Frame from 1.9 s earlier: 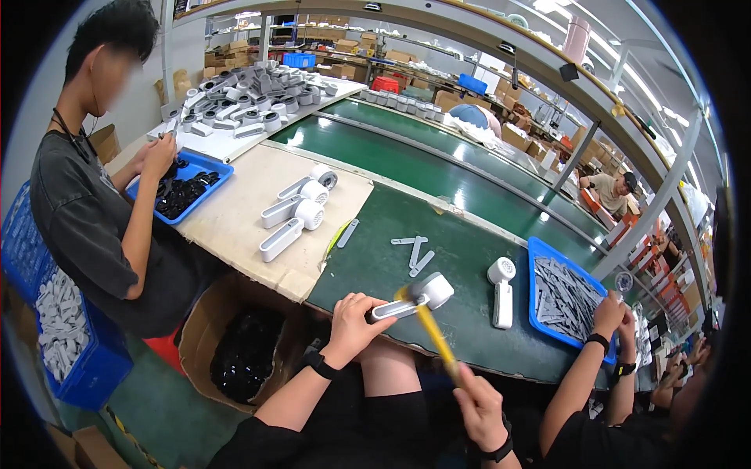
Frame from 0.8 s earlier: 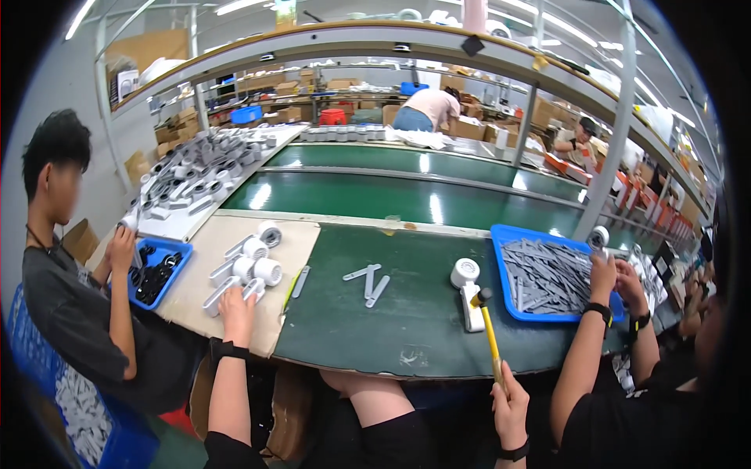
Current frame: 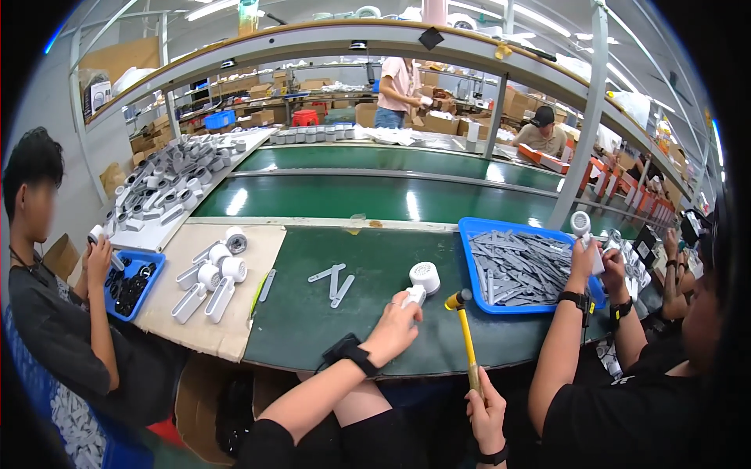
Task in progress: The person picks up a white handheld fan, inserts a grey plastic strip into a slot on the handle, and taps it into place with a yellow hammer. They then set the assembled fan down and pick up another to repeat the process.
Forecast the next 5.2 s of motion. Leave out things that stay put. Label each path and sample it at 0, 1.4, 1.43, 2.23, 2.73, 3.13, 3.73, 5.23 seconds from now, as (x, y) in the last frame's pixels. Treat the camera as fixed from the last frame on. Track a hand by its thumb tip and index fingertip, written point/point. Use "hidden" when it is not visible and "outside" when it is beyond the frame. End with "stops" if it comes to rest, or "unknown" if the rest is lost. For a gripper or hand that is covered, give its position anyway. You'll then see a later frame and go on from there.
yellow hammer: (468, 342) (381, 343) (372, 354) (364, 349) (394, 340) (403, 341) (405, 345) (373, 349)
white handheld fan: (417, 291) (359, 322) (358, 322) (361, 323) (362, 323) (361, 324) (344, 325) (339, 331)
left hand: (414, 329)/(418, 315) (337, 349)/(325, 340) (337, 349)/(325, 341) (339, 347)/(324, 345) (339, 349)/(327, 342) (337, 349)/(326, 342) (308, 340)/(325, 338) (324, 352)/(310, 345)
right hand: (472, 395)/(480, 368) (420, 400)/(411, 369) (418, 400)/(408, 371) (410, 398)/(396, 370) (427, 391)/(417, 364) (435, 381)/(427, 353) (438, 397)/(432, 368) (414, 398)/(404, 372)

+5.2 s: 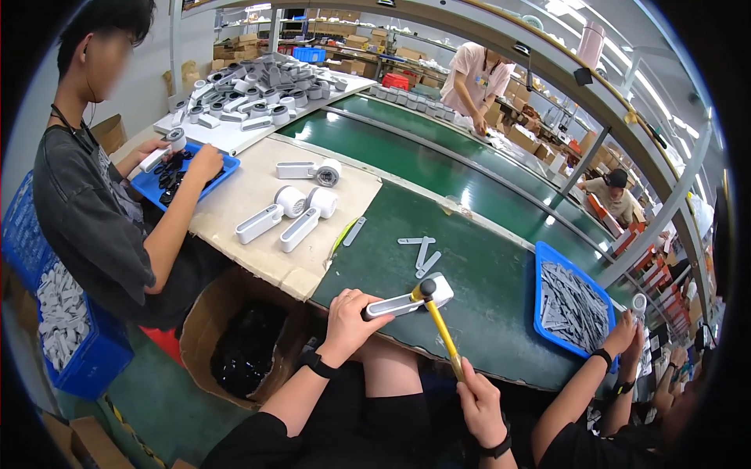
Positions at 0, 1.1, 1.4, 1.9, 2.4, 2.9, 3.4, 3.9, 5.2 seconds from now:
yellow hammer: (444, 331) (467, 353) (490, 324) (487, 308) (483, 304) (486, 301) stops
white handheld fan: (408, 301) (313, 223) (333, 216) (340, 209) stops
left hand: (389, 318)/(378, 307) (288, 242)/(290, 221) (335, 231)/(334, 222) (404, 307)/(382, 312) (398, 315)/(382, 322) stops
right hand: (463, 389)/(466, 362) (466, 404)/(477, 380) (468, 381)/(484, 352) (475, 327)/(475, 312) (476, 330)/(476, 314) stops

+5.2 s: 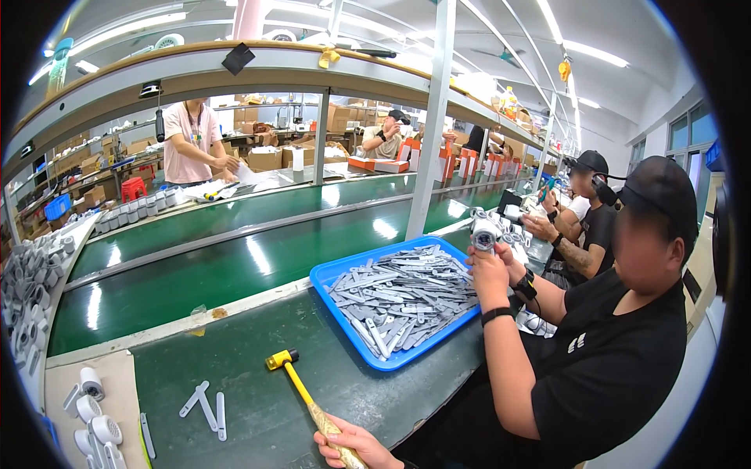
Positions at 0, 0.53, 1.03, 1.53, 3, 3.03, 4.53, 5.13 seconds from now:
yellow hammer: (304, 395) (292, 407) (297, 404) (283, 403) (288, 406) (292, 402) (415, 441) (358, 453)
white handheld fan: (485, 243) (485, 243) (485, 243) (485, 243) (485, 243) (485, 243) (360, 398) outside
left hand: outside outside outside outside outside outside (320, 399)/(314, 385) outside/(284, 461)
right hand: (329, 437)/(314, 413) (327, 444)/(305, 421) (326, 438)/(307, 414) (313, 452)/(300, 418) (312, 466)/(314, 427) (314, 466)/(314, 426) outside/(422, 468) outside/(389, 461)

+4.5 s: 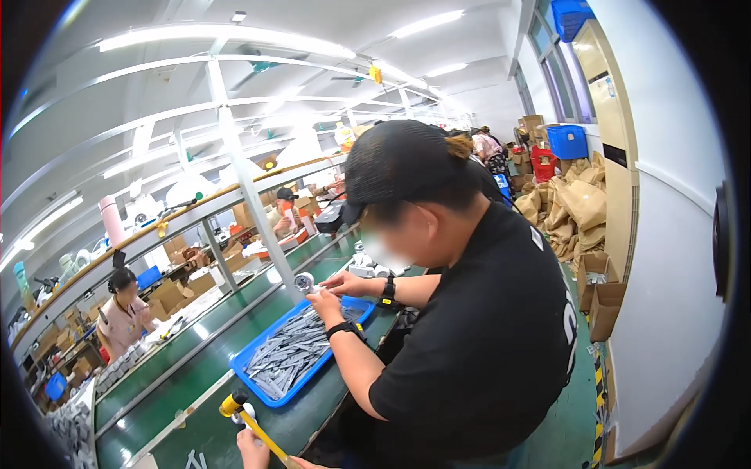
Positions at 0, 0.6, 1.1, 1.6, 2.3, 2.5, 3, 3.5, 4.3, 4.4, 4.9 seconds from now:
yellow hammer: (263, 436) (275, 462) (288, 468) (277, 456) outside outside (275, 458) (279, 443) (272, 461) (257, 466) outside
white handheld fan: (248, 422) outside outside outside (228, 467) (228, 467) (232, 466) (234, 466) outside outside outside
left hand: (264, 440)/(256, 432) outside outside outside outside outside outside outside outside outside outside
right hand: outside/(288, 458) outside/(296, 464) outside/(312, 462) outside/(298, 464) outside outside outside/(294, 461) (325, 460)/(299, 446) outside/(297, 460) outside/(278, 462) outside

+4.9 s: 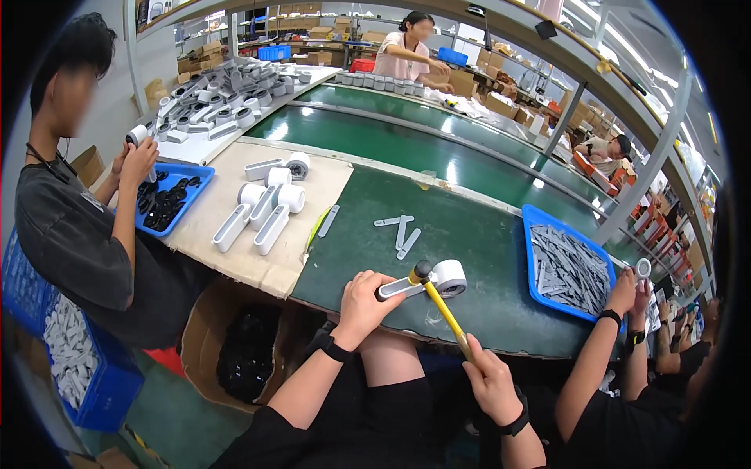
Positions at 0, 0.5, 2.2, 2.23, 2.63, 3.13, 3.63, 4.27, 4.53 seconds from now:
yellow hammer: (447, 315) (419, 324) (519, 330) (522, 331) (532, 343) (471, 315) (443, 316) (439, 315) (425, 319)
white handheld fan: (422, 283) (428, 280) (290, 227) stops
white handheld fan: (643, 274) (643, 274) (643, 274) (643, 274) (514, 258) (464, 296) (442, 288) (415, 292) (412, 291)
left hand: (399, 297)/(390, 287) (398, 297)/(387, 286) (433, 280)/(437, 257) (459, 291)/(465, 268) (492, 308)/(493, 291) (406, 298)/(401, 285) (405, 298)/(398, 283) (394, 306)/(384, 295) (392, 308)/(382, 298)
right hand: (470, 370)/(474, 338) (451, 376)/(450, 345) (501, 382)/(517, 358) (503, 384)/(519, 360) (511, 395)/(527, 372) (476, 376)/(487, 343) (467, 371)/(470, 338) (463, 375)/(463, 342) (459, 378)/(458, 345)

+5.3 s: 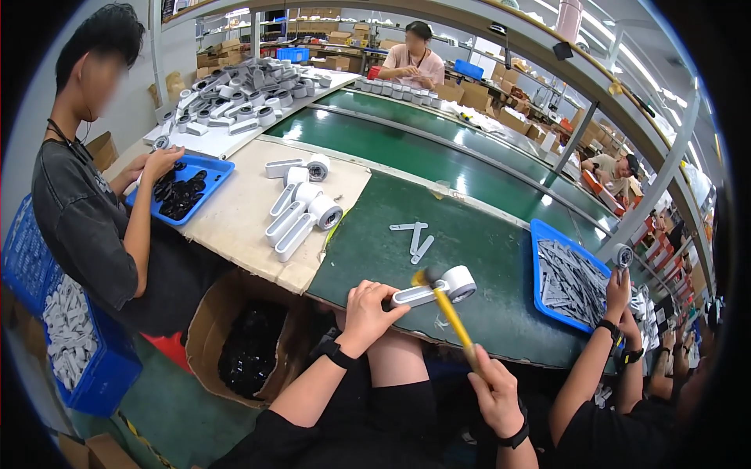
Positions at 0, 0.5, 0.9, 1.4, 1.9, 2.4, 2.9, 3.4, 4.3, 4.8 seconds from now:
yellow hammer: (452, 319) (484, 313) (498, 310) (457, 305) (427, 313) (408, 325) (439, 315) (446, 335) (468, 308) (470, 263)
white handheld fan: (433, 291) (434, 291) (427, 288) (397, 287) (395, 286) (395, 285) (403, 284) (320, 229) (315, 197) (315, 197)
left hand: (405, 310)/(396, 298) (405, 308)/(396, 298) (403, 300)/(400, 289) (375, 305)/(364, 294) (377, 305)/(366, 294) (376, 304)/(362, 295) (386, 300)/(377, 288) (297, 245)/(285, 231) (350, 272)/(342, 270) (367, 277)/(351, 290)
right hand: (472, 379)/(477, 347) (482, 372)/(491, 341) (493, 375)/(506, 342) (466, 370)/(477, 337) (453, 372)/(454, 340) (437, 380)/(437, 348) (457, 367)/(462, 336) (449, 389)/(462, 359) (454, 360)/(468, 331) (458, 300)/(474, 274)

